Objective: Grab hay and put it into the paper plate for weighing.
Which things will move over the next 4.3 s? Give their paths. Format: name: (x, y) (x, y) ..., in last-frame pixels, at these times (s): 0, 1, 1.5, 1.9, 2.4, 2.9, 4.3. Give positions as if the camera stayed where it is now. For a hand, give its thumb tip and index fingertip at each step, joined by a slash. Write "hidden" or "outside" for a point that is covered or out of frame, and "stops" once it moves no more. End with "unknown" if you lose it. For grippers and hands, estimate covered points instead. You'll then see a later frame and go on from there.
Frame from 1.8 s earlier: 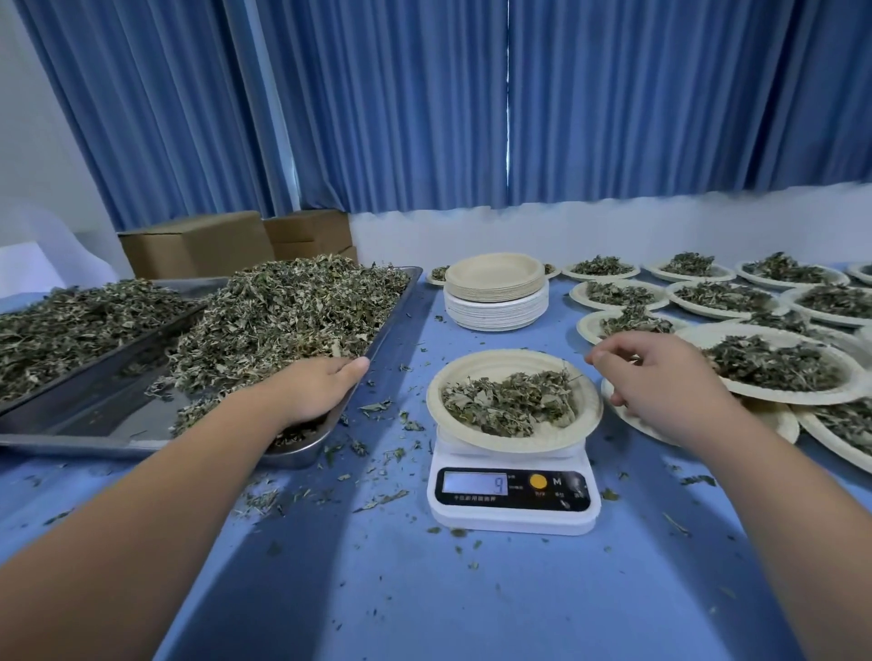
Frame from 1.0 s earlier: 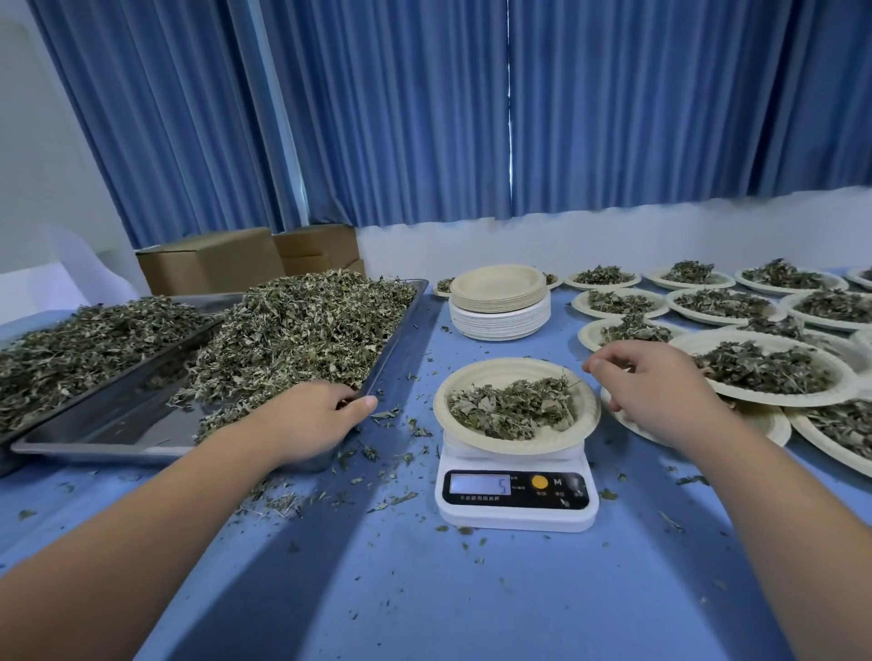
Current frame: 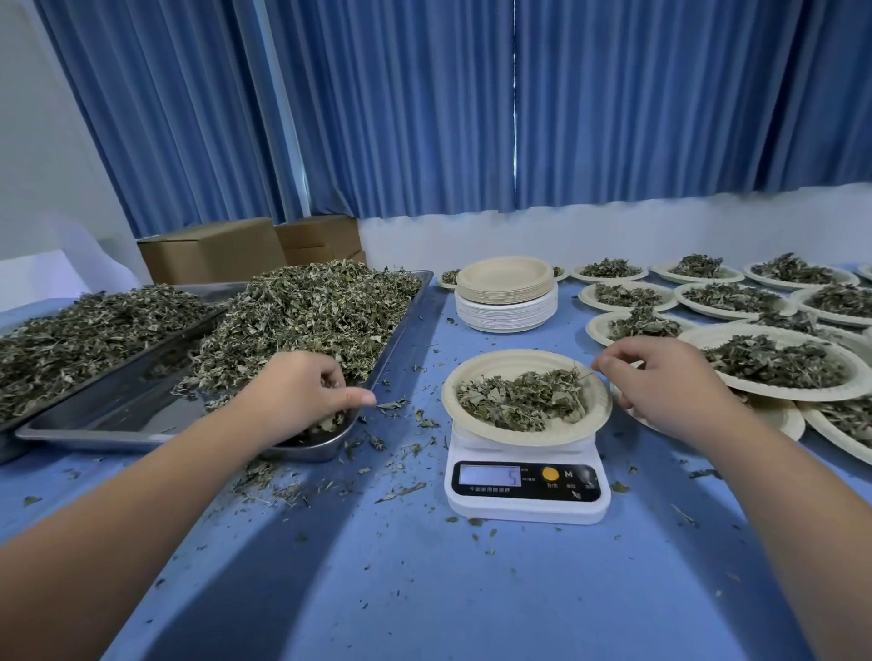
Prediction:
handful of dried green hay: (331, 386) (434, 297) (515, 370) (515, 379) (515, 379) (515, 379) hidden
left hand: (376, 395)/(340, 400) (456, 253)/(439, 287) (556, 309)/(550, 326) (448, 269)/(470, 313) (376, 307)/(357, 358) (378, 339)/(355, 337) (488, 348)/(511, 327)

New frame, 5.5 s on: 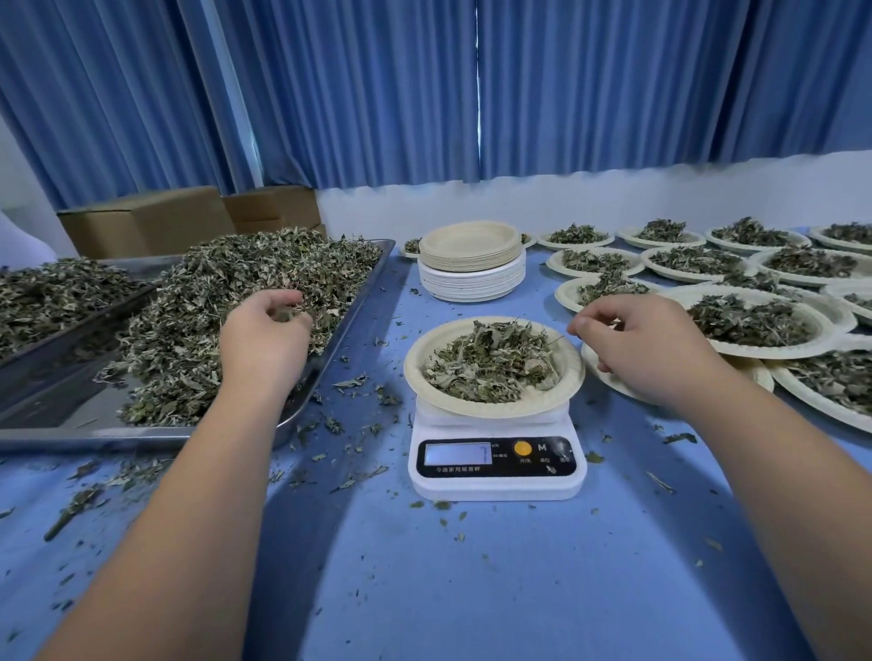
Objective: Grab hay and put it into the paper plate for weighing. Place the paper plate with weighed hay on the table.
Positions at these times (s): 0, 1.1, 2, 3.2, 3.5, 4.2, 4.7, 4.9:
beige paper plate: (495, 367) (527, 341) (865, 416) outside outside outside hidden hidden
left hand: (302, 309)/(302, 289) (449, 319)/(476, 327) (814, 437)/outside outside (782, 320)/(806, 322) (399, 324)/(418, 326) (389, 328)/(404, 324) (390, 328)/(406, 322)
right hand: (581, 320)/(566, 334) (618, 326)/(621, 349) outside outside outside (536, 311)/(523, 320) (472, 260)/(472, 239) (478, 252)/(471, 261)

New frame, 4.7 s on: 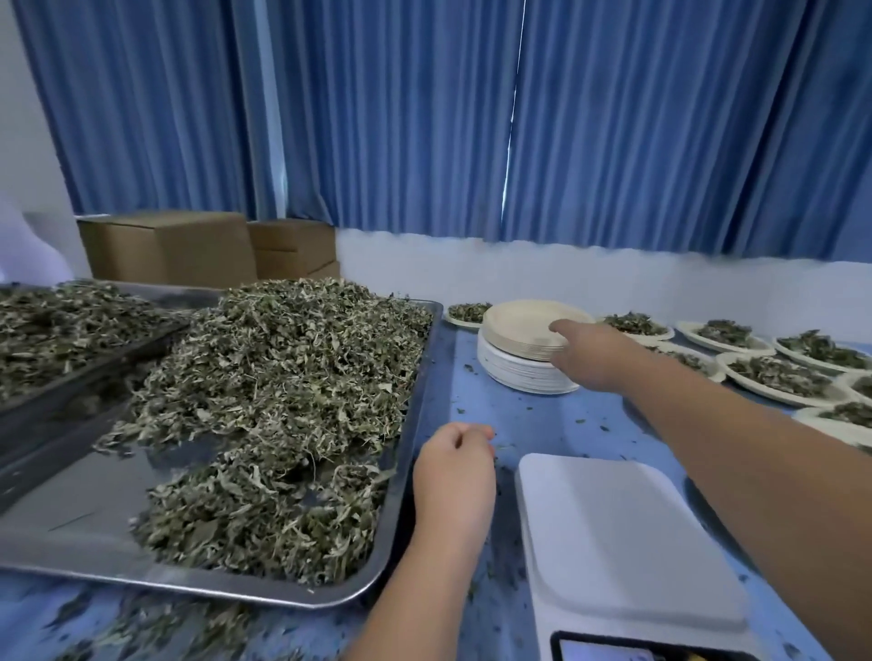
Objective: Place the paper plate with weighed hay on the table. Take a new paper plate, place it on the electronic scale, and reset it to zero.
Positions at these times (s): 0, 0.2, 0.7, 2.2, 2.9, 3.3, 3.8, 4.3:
beige paper plate: (538, 324) (534, 325) (532, 325) (629, 472) (619, 519) stops
left hand: (474, 432)/(495, 430) (475, 432)/(498, 429) (476, 433)/(498, 428) (483, 423)/(507, 430) (427, 438)/(389, 438) (419, 457)/(385, 502) (426, 479)/(379, 515) (426, 472)/(377, 519)
right hand: (555, 351)/(551, 325) (561, 342)/(547, 349) (551, 338)/(548, 348) (717, 464)/(706, 479) (717, 497)/(695, 476) (700, 496)/(689, 465) (712, 476)/(700, 452) (729, 461)/(718, 451)

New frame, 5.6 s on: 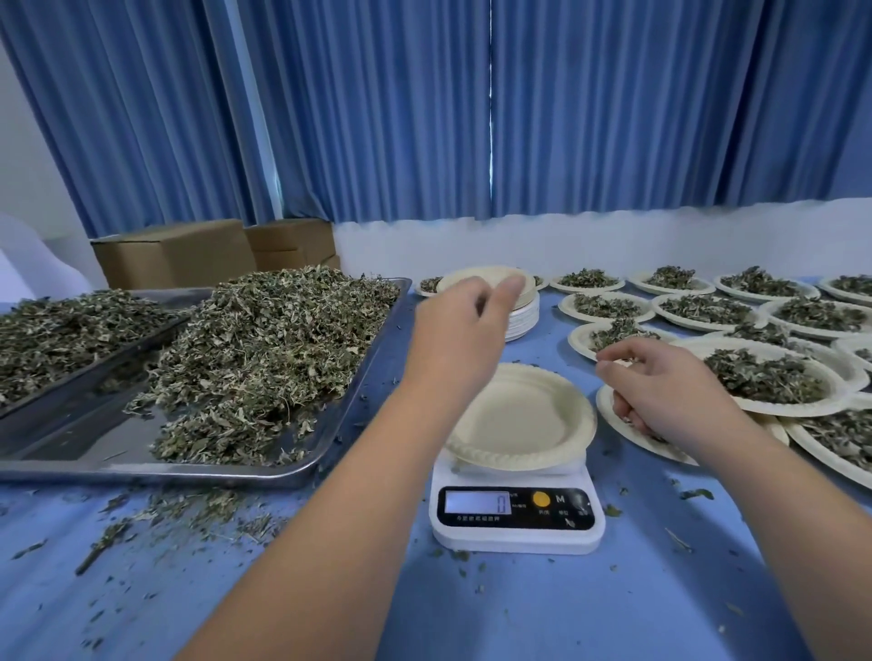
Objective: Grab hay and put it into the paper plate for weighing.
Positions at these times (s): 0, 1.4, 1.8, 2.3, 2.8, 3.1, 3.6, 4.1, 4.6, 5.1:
handful of dried green hay: hidden hidden hidden hidden hidden (320, 407) (297, 361) (502, 369) (490, 399) (490, 399)
left hand: (513, 270)/(487, 325) (313, 399)/(291, 427) (309, 403)/(286, 430) (348, 398)/(309, 433) (362, 424)/(312, 456) (349, 397)/(300, 445) (331, 326)/(314, 378) (535, 312)/(515, 342) (361, 365)/(346, 372) (350, 376)/(320, 399)

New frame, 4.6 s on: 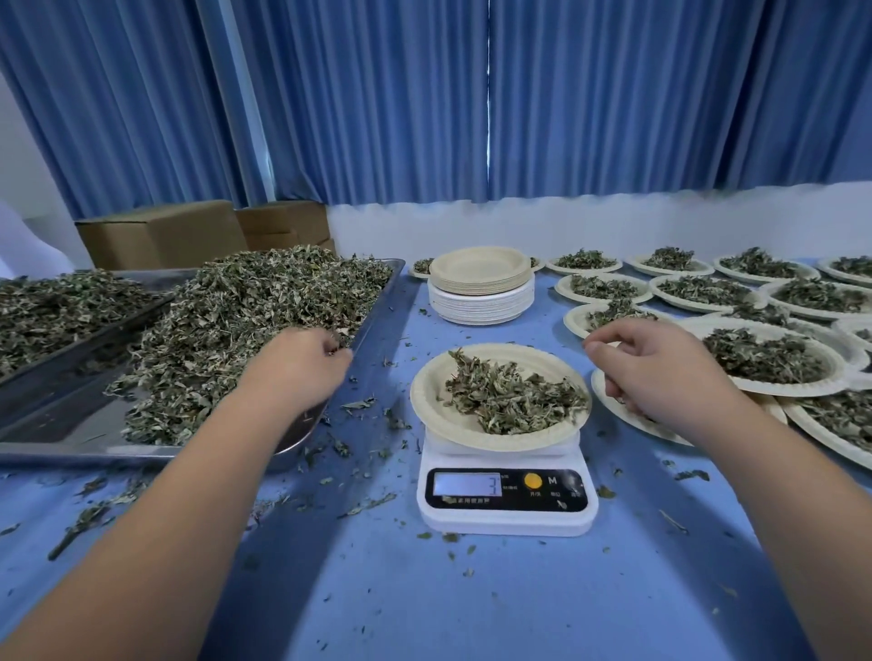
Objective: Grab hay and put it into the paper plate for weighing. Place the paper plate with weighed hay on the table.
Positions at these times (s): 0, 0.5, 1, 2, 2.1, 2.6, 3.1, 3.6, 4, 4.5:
beige paper plate: (500, 397) (500, 397) (500, 397) (530, 357) (539, 349) (635, 247) (692, 281) (680, 294) stops
handful of dried green hay: (526, 408) (526, 408) (526, 408) (556, 368) (566, 360) (657, 257) (703, 283) (690, 294) (692, 300) hidden
handful of dried green hay: (482, 380) (482, 380) (482, 380) (511, 339) (521, 329) (617, 233) (673, 272) (662, 285) (662, 286) hidden
left hand: (349, 345)/(334, 353) (338, 356)/(308, 380) (355, 369)/(324, 377) (440, 343)/(448, 330) (460, 328)/(470, 317) (418, 314)/(437, 308) (423, 332)/(442, 329) stops
right hand: (590, 341)/(580, 347) (593, 343)/(583, 352) (595, 345)/(585, 356) (610, 344)/(599, 347) (621, 343)/(611, 346) (708, 253)/(706, 266) (758, 286)/(741, 298) (738, 286)/(738, 298) (744, 272)/(744, 264) (503, 257)/(503, 259)

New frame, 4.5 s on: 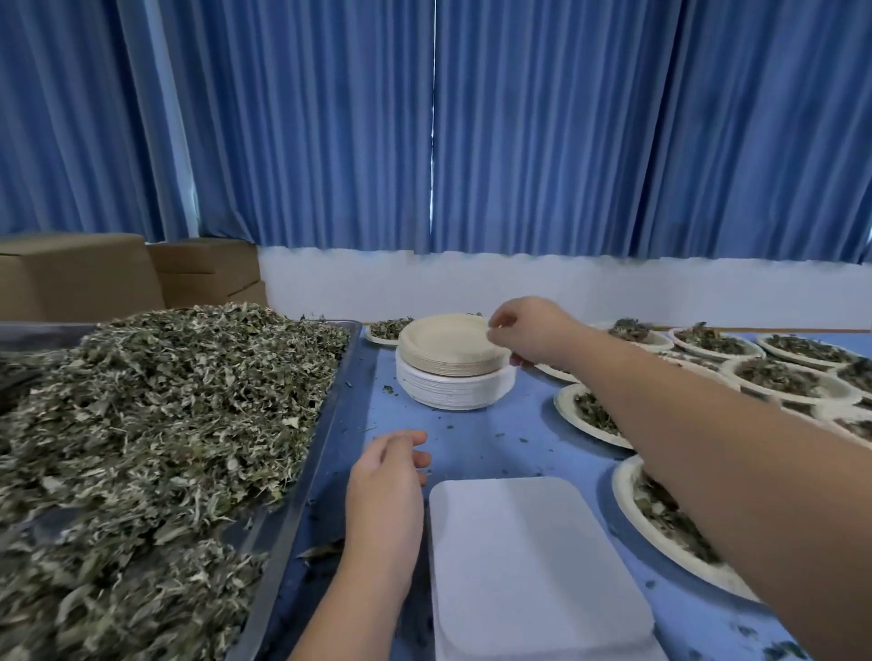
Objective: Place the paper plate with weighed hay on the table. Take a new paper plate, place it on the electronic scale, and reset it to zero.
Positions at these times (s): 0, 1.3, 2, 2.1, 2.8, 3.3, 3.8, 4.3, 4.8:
beige paper plate: (454, 339) (451, 338) (526, 518) (527, 528) (535, 547) stops
left hand: (405, 438)/(429, 434) (403, 441)/(428, 435) (430, 456)/(435, 474) (431, 467)/(436, 480) (394, 439)/(415, 466) (281, 496)/(194, 502) (254, 503)/(193, 542) (292, 511)/(272, 506) (315, 553)/(279, 537)
right hand: (495, 335)/(492, 336) (492, 342)/(478, 342) (596, 481)/(606, 532) (599, 491)/(600, 529) (616, 472)/(607, 474) (619, 466)/(612, 482) (626, 464)/(616, 480) (626, 466)/(615, 484) (627, 469)/(618, 492)

